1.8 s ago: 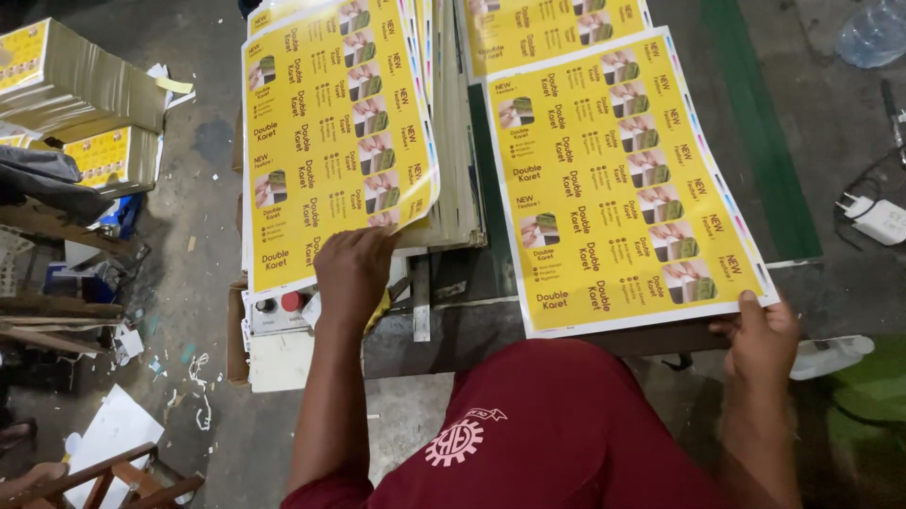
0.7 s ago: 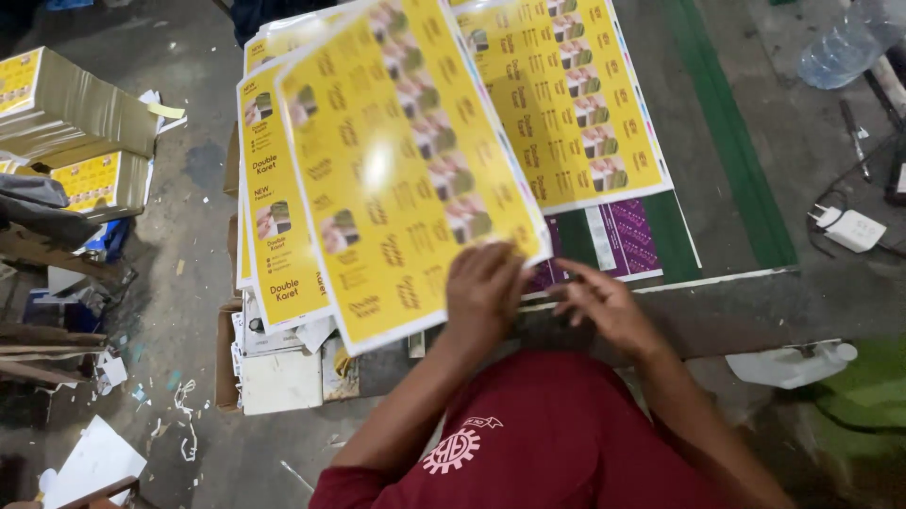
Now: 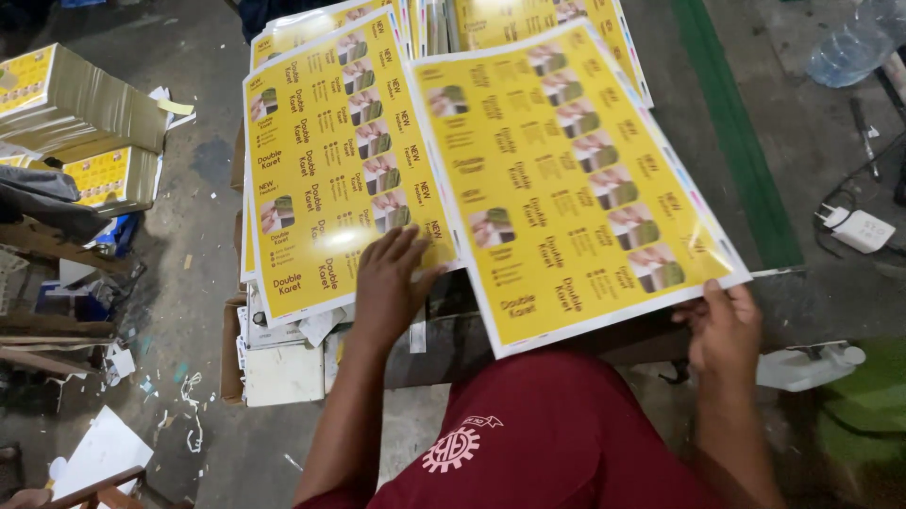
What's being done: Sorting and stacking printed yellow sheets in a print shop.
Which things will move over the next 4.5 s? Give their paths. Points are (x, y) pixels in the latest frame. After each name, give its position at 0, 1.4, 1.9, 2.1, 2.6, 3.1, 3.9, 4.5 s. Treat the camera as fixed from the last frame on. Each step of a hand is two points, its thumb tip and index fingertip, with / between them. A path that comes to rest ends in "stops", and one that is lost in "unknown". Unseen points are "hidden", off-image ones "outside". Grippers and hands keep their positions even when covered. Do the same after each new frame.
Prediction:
yellow printed sheet: (569, 187) (552, 101) (552, 101) (552, 101) (552, 101) (552, 101) hidden hidden
yellow printed sheet: (344, 163) (388, 176) (491, 175) (544, 175) (596, 194) (574, 177) (515, 28) (515, 28)
yellow printed sheet: hidden (270, 161) (270, 161) (270, 161) (270, 161) (307, 147) (387, 206) (542, 192)
left hand: (442, 270)/(425, 236) (478, 274)/(477, 267) (520, 291)/(517, 262) (441, 246)/(430, 220) (412, 258)/(391, 228) (372, 217)/(359, 224) (558, 285)/(550, 281) (429, 257)/(404, 220)
right hand: (711, 286)/(706, 270) (621, 271)/(619, 253) (629, 278)/(623, 265) (679, 287)/(675, 273) (709, 309)/(705, 296) (675, 287)/(675, 275) (566, 280)/(551, 282) (692, 292)/(685, 289)

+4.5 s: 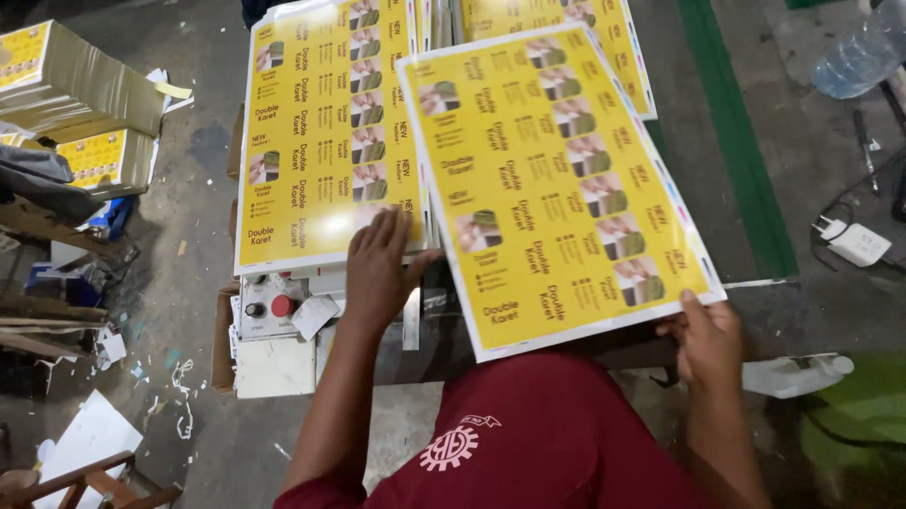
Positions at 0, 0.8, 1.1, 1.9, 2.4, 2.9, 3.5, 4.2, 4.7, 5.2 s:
yellow printed sheet: (552, 191) (578, 177) (567, 148) (461, 34) (461, 34) (461, 34) (461, 34) hidden hidden hidden
yellow printed sheet: (333, 134) (330, 139) (325, 144) (414, 219) (543, 204) (543, 211) (494, 61) stops
yellow printed sheet: hidden hidden hidden (247, 157) (247, 157) (304, 146) (348, 177) (504, 194) (598, 197) (584, 202)
left hand: (432, 253)/(409, 214) (383, 230)/(378, 230) (383, 229)/(383, 230) (515, 294)/(501, 276) (432, 261)/(391, 225) (375, 232)/(373, 229) (449, 272)/(446, 270) (486, 265)/(481, 248) (422, 254)/(397, 226) (382, 221)/(376, 227)
right hand: (691, 296)/(684, 293) (684, 286)/(677, 286) (682, 261)/(692, 252) (623, 276)/(617, 257) (724, 297)/(726, 276) (704, 310)/(709, 290) (669, 282)/(681, 262) (643, 287)/(637, 284) (716, 304)/(710, 301) (700, 303)/(694, 303)

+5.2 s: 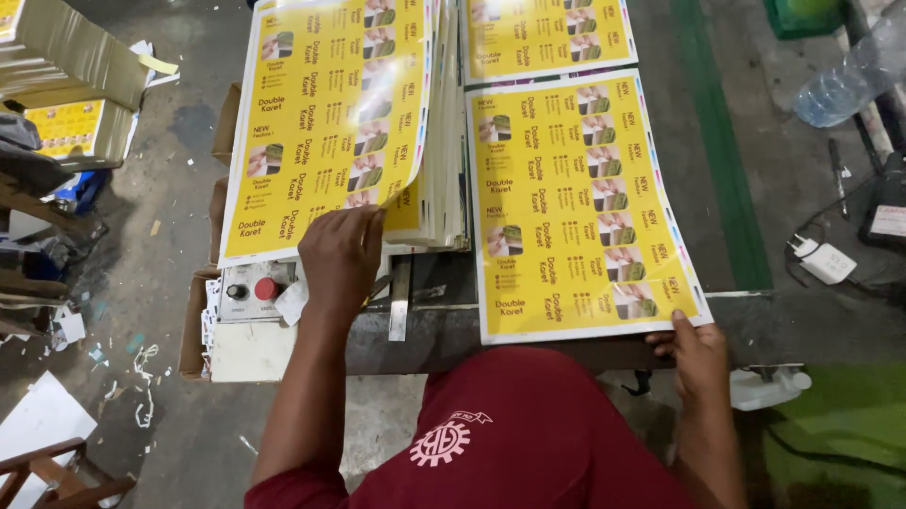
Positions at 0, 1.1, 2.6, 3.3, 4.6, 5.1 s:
yellow printed sheet: (580, 209) (548, 88) (548, 88) hidden hidden hidden
yellow printed sheet: (328, 127) (429, 205) (562, 175) (503, 79) stops
yellow printed sheet: hidden (268, 132) (347, 150) (432, 193) (579, 211) (556, 155)
yellow printed sheet: hidden hidden (235, 174) (235, 174) (235, 174) (317, 124)
left hand: (386, 211)/(379, 217) (547, 318)/(546, 291) (409, 231)/(408, 231) (558, 308)/(550, 301) (408, 251)/(391, 217) (394, 229)/(396, 227)
right hand: (681, 315)/(675, 315) (588, 291)/(579, 283) (670, 275)/(667, 271) (572, 296)/(550, 315) (685, 323)/(679, 314) (647, 256)/(644, 252)

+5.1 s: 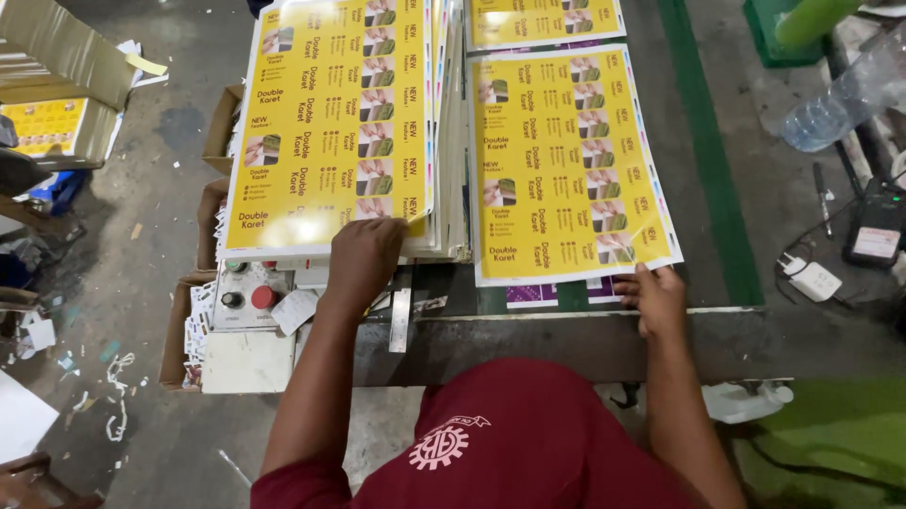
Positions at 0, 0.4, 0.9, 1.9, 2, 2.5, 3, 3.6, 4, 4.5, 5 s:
yellow printed sheet: (566, 164) (551, 135) outside outside outside outside outside outside hidden hidden hidden
yellow printed sheet: (337, 124) (315, 123) (294, 105) (520, 146) (541, 146) (525, 128) outside stops
yellow printed sheet: hidden hidden hidden (311, 118) (311, 118) (305, 123) (284, 117) (380, 171) (486, 177) (566, 171) (539, 101)
yellow printed sheet: hidden hidden hidden hidden hidden hidden hidden (224, 135) (224, 135) (311, 122) (307, 121)
left hand: (402, 232)/(403, 231) (397, 234)/(399, 237) (365, 210)/(370, 215) (416, 248)/(388, 212) (428, 270)/(378, 221) (382, 241)/(383, 239) (379, 239)/(379, 237) (520, 282)/(519, 274) (419, 233)/(417, 223) (390, 240)/(389, 229) (373, 230)/(374, 228)
right hand: (643, 265)/(640, 261) (633, 230)/(633, 225) (614, 180)/(616, 173) (661, 276)/(662, 273) (672, 281)/(670, 279) (646, 237)/(649, 227) (595, 228)/(598, 212) (531, 251)/(521, 253) (630, 253)/(626, 257) (677, 263)/(674, 266) (640, 191)/(642, 188)

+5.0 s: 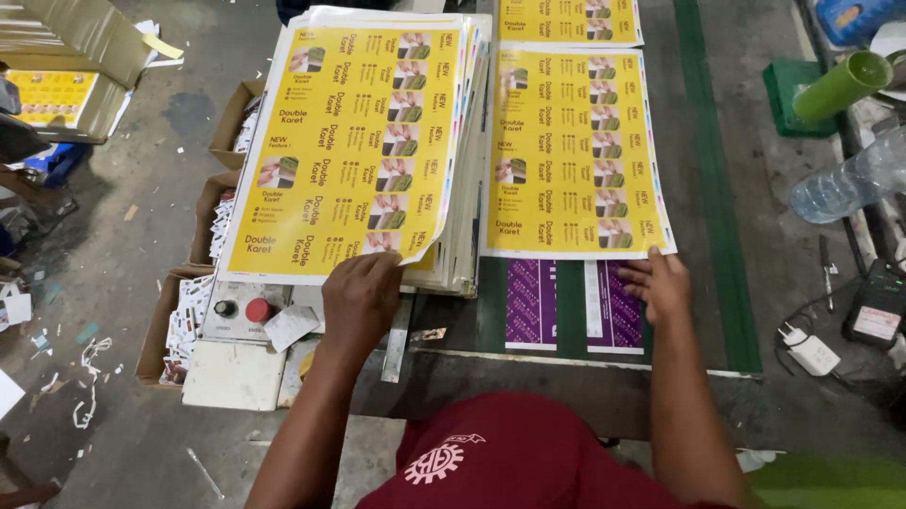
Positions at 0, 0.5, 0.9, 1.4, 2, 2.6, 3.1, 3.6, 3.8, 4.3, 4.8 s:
yellow printed sheet: (573, 150) (604, 103) (604, 103) (604, 103) (604, 103) hidden hidden hidden hidden hidden hidden
yellow printed sheet: (351, 148) (438, 216) (535, 226) (593, 245) (574, 90) (574, 90) (574, 90) (574, 90) (574, 90) (574, 90) hidden
yellow printed sheet: hidden (296, 143) (296, 143) (367, 150) (378, 158) (500, 253) (587, 269) (577, 259) (577, 234) (689, 126) (689, 126)
yellow printed sheet: hidden hidden hidden hidden hidden (361, 146) (361, 146) (332, 161) (330, 165) (491, 213) (670, 243)
left hand: (398, 262)/(399, 259) (544, 334)/(537, 327) (445, 282)/(443, 255) (408, 277)/(402, 255) (403, 272)/(406, 269) (540, 369)/(541, 344) (439, 293)/(411, 239) (405, 271)/(403, 263) (404, 268)/(406, 263) (484, 311)/(483, 310) (539, 334)/(540, 308)
right hand: (657, 248)/(658, 244) (537, 309)/(535, 361) (642, 330)/(639, 322) (681, 363)/(682, 356) (644, 320)/(652, 307) (574, 345)/(566, 338) (673, 392)/(670, 389) (664, 371)/(661, 364) (658, 330)/(660, 325) (573, 341)/(567, 325) (606, 338)/(596, 333)

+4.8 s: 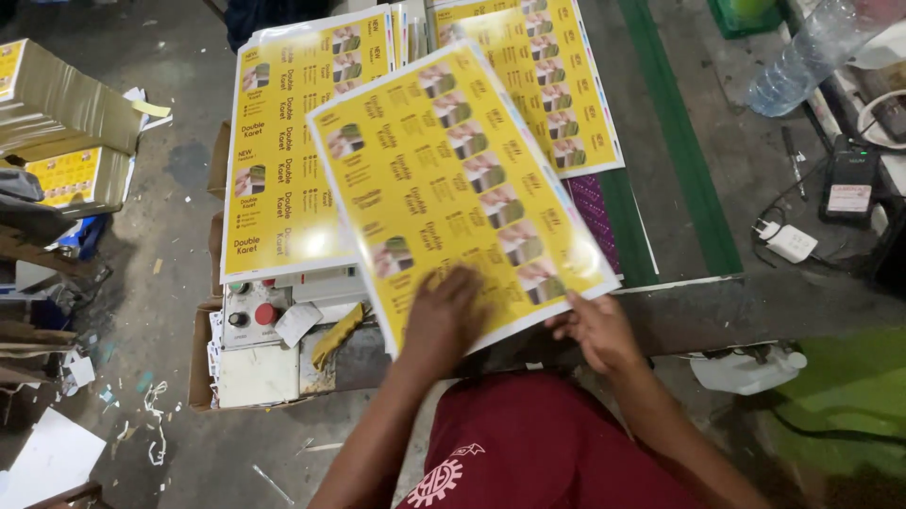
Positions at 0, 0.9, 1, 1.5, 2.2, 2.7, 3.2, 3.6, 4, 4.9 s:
yellow printed sheet: (456, 201) (534, 214) (528, 208) (484, 99) (484, 99) (484, 99) (484, 99) (484, 99) hidden hidden
yellow printed sheet: (294, 144) (310, 156) (310, 153) (329, 176) (457, 216) (555, 218) (540, 222) (532, 172) (502, 76) (502, 76)
yellow printed sheet: hidden hidden hidden (295, 160) (295, 160) (295, 160) (295, 160) (295, 160) (328, 175) (552, 216)
left hand: (488, 307)/(484, 281) (378, 264)/(377, 255) (376, 256)/(374, 253) (404, 277)/(403, 275) (455, 282)/(456, 278) (372, 271)/(359, 246) (354, 262)/(354, 250) (372, 268)/(359, 244) (386, 257)/(388, 260) (405, 276)/(363, 235)
right hand: (571, 295)/(563, 292) (650, 322)/(647, 317) (641, 313)/(638, 308) (615, 281)/(619, 267) (608, 304)/(600, 297) (675, 323)/(669, 314) (657, 326)/(650, 320) (635, 261)/(634, 256) (603, 291)/(601, 273) (659, 316)/(656, 314)

